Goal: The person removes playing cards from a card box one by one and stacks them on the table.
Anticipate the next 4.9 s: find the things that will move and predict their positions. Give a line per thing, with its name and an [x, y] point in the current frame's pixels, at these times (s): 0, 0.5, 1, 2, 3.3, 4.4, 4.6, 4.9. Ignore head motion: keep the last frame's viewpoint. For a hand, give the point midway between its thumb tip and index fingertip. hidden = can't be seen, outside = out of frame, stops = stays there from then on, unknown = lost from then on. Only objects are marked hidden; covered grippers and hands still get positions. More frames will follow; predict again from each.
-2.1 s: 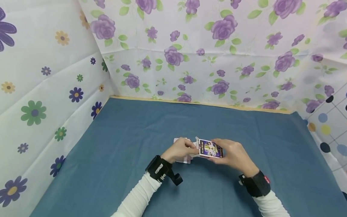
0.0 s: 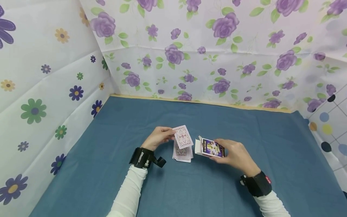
red-backed playing card: [183, 137] [179, 146] [181, 148] [181, 148] [181, 148] hidden hidden hidden
red-backed playing card: hidden hidden hidden hidden [189, 136] [181, 147] [181, 147] [180, 150]
left hand: [174, 131] [174, 137] [180, 135] [195, 151] [179, 132] [175, 137] stops

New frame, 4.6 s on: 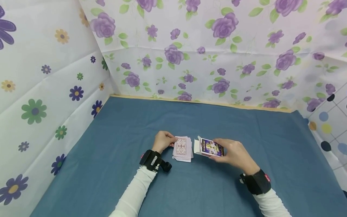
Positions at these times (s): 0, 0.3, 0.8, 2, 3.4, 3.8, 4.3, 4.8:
red-backed playing card: hidden hidden hidden [195, 144] [180, 135] [178, 144] [180, 147] [180, 147]
left hand: [174, 138] [176, 137] [195, 148] [193, 146] [172, 129] [173, 135] [174, 137] [195, 148]

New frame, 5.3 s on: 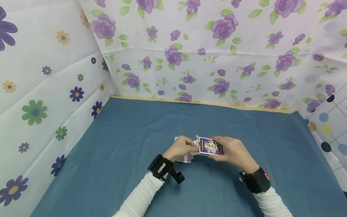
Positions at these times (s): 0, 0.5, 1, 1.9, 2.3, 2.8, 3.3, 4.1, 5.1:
red-backed playing card: hidden [194, 142] [186, 132] [179, 143] [181, 147] hidden hidden [181, 152] hidden
red-backed playing card: hidden hidden hidden hidden hidden hidden hidden [191, 141] [179, 140]
left hand: [196, 149] [187, 144] [178, 134] [174, 135] [174, 141] [195, 146] [194, 151] [183, 141] [173, 132]

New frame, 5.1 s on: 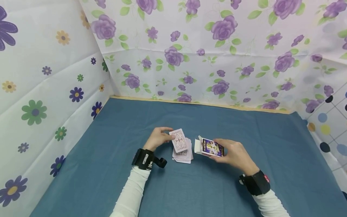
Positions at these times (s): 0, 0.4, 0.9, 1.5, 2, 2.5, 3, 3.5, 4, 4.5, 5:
red-backed playing card: [179, 140] [181, 147] [181, 147] hidden hidden [180, 152] [180, 152] [180, 152] hidden hidden hidden
red-backed playing card: hidden hidden hidden hidden hidden [195, 144] [191, 140] [183, 137] [179, 147] stops
left hand: [172, 132] [173, 137] [173, 138] [195, 147] [193, 151] [190, 148] [183, 138] [176, 128] [173, 134] [182, 135] [193, 151]

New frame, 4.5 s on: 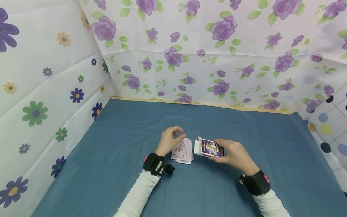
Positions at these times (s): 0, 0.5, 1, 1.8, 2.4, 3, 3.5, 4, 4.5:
red-backed playing card: hidden hidden [192, 144] [182, 134] [179, 147] [181, 152] stops
left hand: [182, 135] [194, 151] [193, 147] [175, 130] [175, 137] [174, 138] [194, 143] [196, 149] [192, 145]

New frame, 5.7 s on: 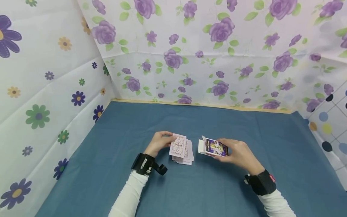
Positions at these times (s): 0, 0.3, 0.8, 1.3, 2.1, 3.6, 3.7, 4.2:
red-backed playing card: [178, 145] [180, 148] [182, 152] [182, 152] [182, 152] hidden hidden hidden
red-backed playing card: hidden hidden hidden hidden [197, 143] [179, 148] stops
left hand: [173, 135] [174, 140] [181, 140] [197, 150] [190, 146] [174, 140] [174, 141] [175, 144]

